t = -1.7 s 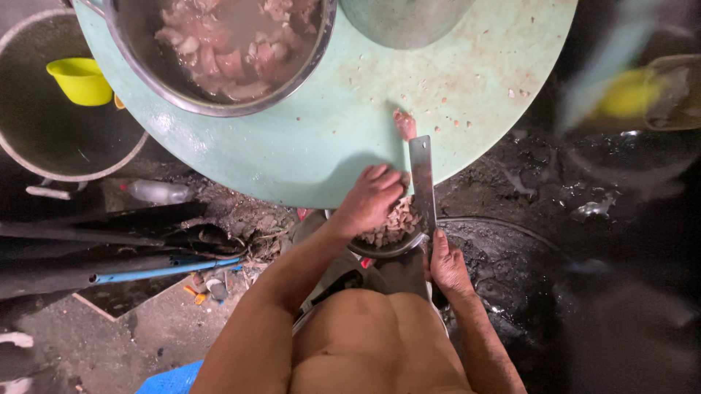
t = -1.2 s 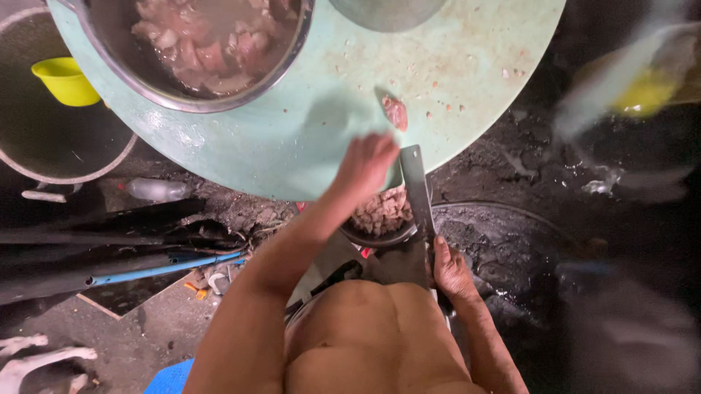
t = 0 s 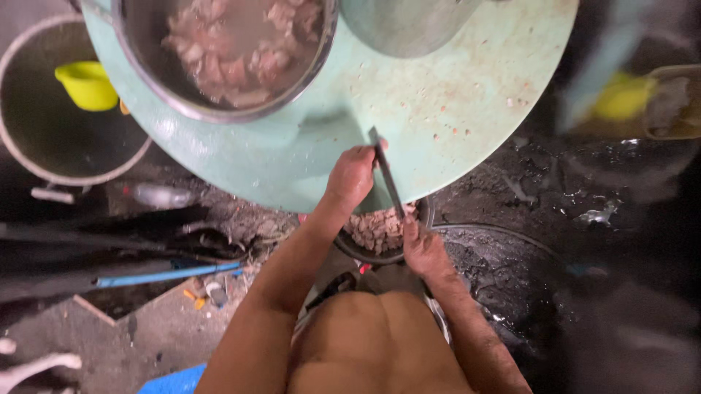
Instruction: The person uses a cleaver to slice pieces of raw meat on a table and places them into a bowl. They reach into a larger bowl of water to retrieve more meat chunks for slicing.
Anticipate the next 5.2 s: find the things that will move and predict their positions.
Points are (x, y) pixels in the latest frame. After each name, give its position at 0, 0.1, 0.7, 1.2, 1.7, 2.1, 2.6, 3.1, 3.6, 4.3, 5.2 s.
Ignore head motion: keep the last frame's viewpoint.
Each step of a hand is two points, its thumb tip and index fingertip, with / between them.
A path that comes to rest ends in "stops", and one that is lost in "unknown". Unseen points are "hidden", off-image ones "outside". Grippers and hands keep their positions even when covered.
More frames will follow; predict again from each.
steel cleaver: (391, 186) (388, 182) (381, 171) (386, 190) (381, 172) (405, 191) (416, 238) (404, 220) (413, 229) (409, 217) (384, 188)
small pink meat piece: (378, 149) (377, 148) (379, 152) (386, 150) (385, 155) (381, 158) (384, 227) hidden hidden hidden hidden
large fatty meat chunk: hidden hidden hidden hidden hidden hidden hidden hidden hidden (316, 98) (357, 148)
left hand: (371, 159)/(381, 147) (381, 163)/(382, 150) (368, 158)/(372, 157) (366, 160)/(368, 162) (364, 163)/(367, 154) (380, 167)/(380, 168) (380, 235)/(384, 220) (313, 148)/(310, 156) (273, 76)/(279, 61) (321, 121)/(318, 113) (357, 163)/(351, 137)
right hand: (409, 216)/(406, 226) (404, 208)/(400, 209) (399, 194)/(396, 193) (404, 225)/(401, 223) (400, 199)/(398, 220) (430, 222)/(429, 226) (443, 267)/(442, 284) (423, 253)/(421, 274) (430, 259)/(420, 282) (427, 248)/(420, 278) (402, 218)/(401, 225)

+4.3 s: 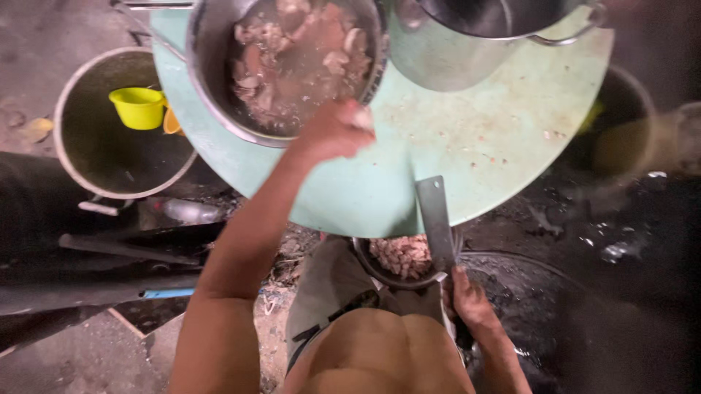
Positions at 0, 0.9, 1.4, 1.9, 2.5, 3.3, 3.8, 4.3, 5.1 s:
steel cleaver: (439, 235) (416, 206) (411, 200) (416, 200) (400, 185) (396, 187) (407, 199) (397, 193) (391, 184)
large fatty meat chunk: (360, 118) (394, 166) (393, 164) (391, 165) (390, 169) (391, 163) (392, 172) (399, 168) (401, 164)
left hand: (364, 139)/(361, 132) (392, 181)/(389, 155) (386, 176)/(391, 155) (381, 177)/(379, 156) (390, 174)/(390, 165) (378, 169)/(379, 166) (374, 180)/(374, 170) (384, 178)/(382, 177) (372, 182)/(376, 176)
right hand: (458, 267)/(449, 297) (434, 236)/(430, 243) (428, 230)/(423, 245) (435, 234)/(428, 255) (418, 210)/(416, 214) (413, 208)/(419, 220) (426, 235)/(422, 240) (414, 219)/(414, 228) (414, 219)/(408, 222)

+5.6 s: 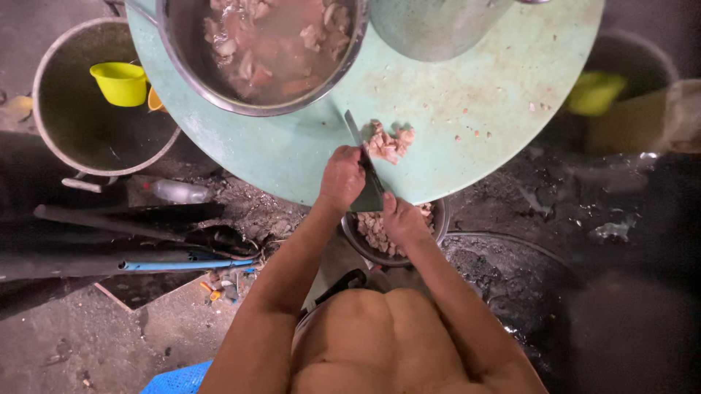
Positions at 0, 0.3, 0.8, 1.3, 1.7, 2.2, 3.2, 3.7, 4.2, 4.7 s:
steel cleaver: (370, 167) (390, 177) (382, 186) (379, 181) (426, 183) (442, 240) (438, 226) (437, 219) (432, 205) (408, 180)
large fatty meat chunk: (384, 144) (395, 150) (390, 148) (395, 152) (403, 153) (419, 219) hidden hidden hidden hidden
thin meat strip: hidden hidden hidden hidden hidden hidden hidden (292, 43) (400, 146) (390, 141)
left hand: (360, 166)/(364, 159) (360, 168)/(361, 143) (359, 168)/(361, 159) (358, 164)/(357, 158) (403, 153)/(397, 140) (415, 231)/(420, 222) (326, 51)/(335, 16) (292, 67)/(301, 57) (391, 152)/(397, 148) (380, 160)/(383, 142)
right hand: (390, 193)/(391, 198) (410, 212)/(408, 227) (404, 218)/(405, 226) (401, 209)/(399, 231) (445, 214)/(443, 221) (466, 273)/(461, 297) (456, 256)/(445, 286) (457, 247)/(448, 280) (448, 241)/(435, 277) (427, 218)/(422, 224)

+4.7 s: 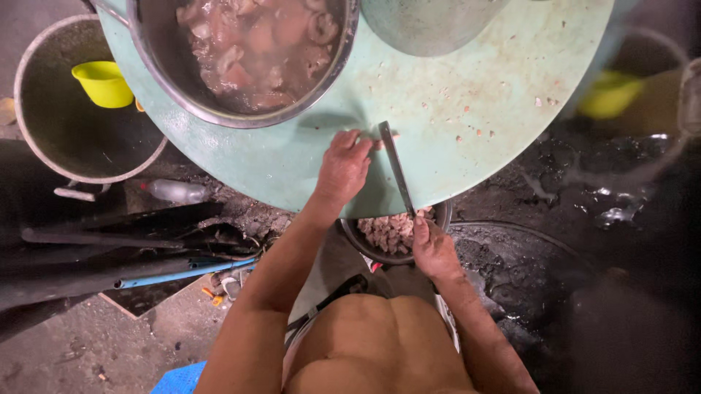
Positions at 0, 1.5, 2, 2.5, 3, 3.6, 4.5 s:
steel cleaver: (400, 178) (365, 184) (357, 179) (419, 173) (432, 237) (425, 214) (438, 212)
thin meat strip: (378, 141) (351, 148) (357, 149) (387, 142) (401, 218) hidden hidden
left hand: (369, 161)/(370, 143) (332, 165)/(339, 165) (335, 167)/(336, 167) (367, 165)/(377, 140) (395, 230)/(415, 209) (339, 169)/(342, 151) (275, 74)/(272, 48)
right hand: (420, 217)/(416, 222) (388, 230)/(392, 213) (385, 205)/(387, 222) (440, 204)/(441, 206) (467, 272)/(468, 287) (451, 250)/(448, 277) (457, 242)/(451, 279)

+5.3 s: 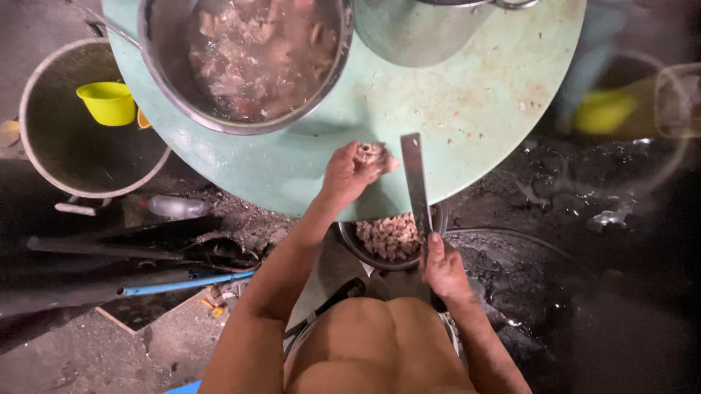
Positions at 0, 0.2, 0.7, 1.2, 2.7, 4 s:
steel cleaver: (418, 195) (399, 192) (377, 168) (378, 188) (396, 199) (389, 176)
knobbly pale meat chunk: (375, 158) (372, 162) (369, 156) (359, 163) (385, 172) (384, 175)
left hand: (383, 167)/(376, 150) (363, 168)/(353, 145) (367, 154)/(370, 149) (350, 165)/(349, 158) (375, 185)/(381, 178) (370, 183)/(379, 172)
right hand: (434, 234)/(424, 268) (422, 232)/(418, 238) (393, 197)/(397, 213) (404, 226)/(405, 228) (418, 236)/(414, 245) (412, 210)/(406, 217)

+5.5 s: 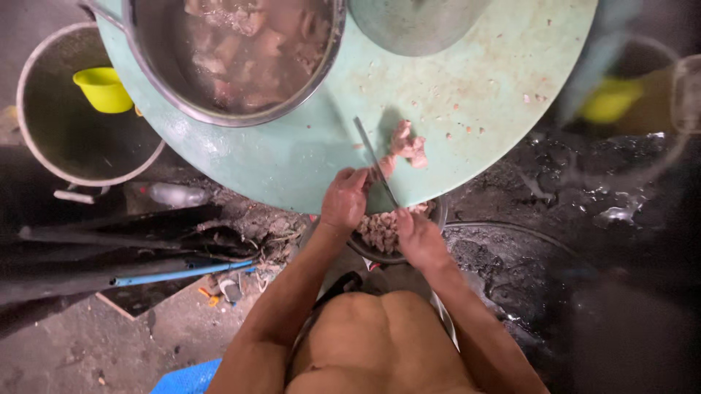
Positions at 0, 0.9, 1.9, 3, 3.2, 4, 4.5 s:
steel cleaver: (380, 173) (381, 206) (429, 202) (445, 205) (443, 204) (406, 187) (393, 188)
knobbly pale meat chunk: (381, 170) (375, 169) (397, 190) hidden hidden hidden hidden
pink meat slice: (402, 137) (402, 137) (402, 137) (402, 137) (407, 127) (381, 168) (379, 166)
left hand: (361, 183)/(367, 172) (359, 181)/(363, 173) (392, 196)/(397, 189) (405, 208)/(409, 201) (401, 140)/(415, 125) (373, 166)/(371, 160) (373, 177)/(384, 166)
right hand: (402, 209)/(399, 212) (408, 238)/(408, 241) (448, 240)/(437, 270) (459, 238)/(441, 272) (459, 239)/(441, 266) (426, 230)/(421, 248) (412, 227)/(409, 227)

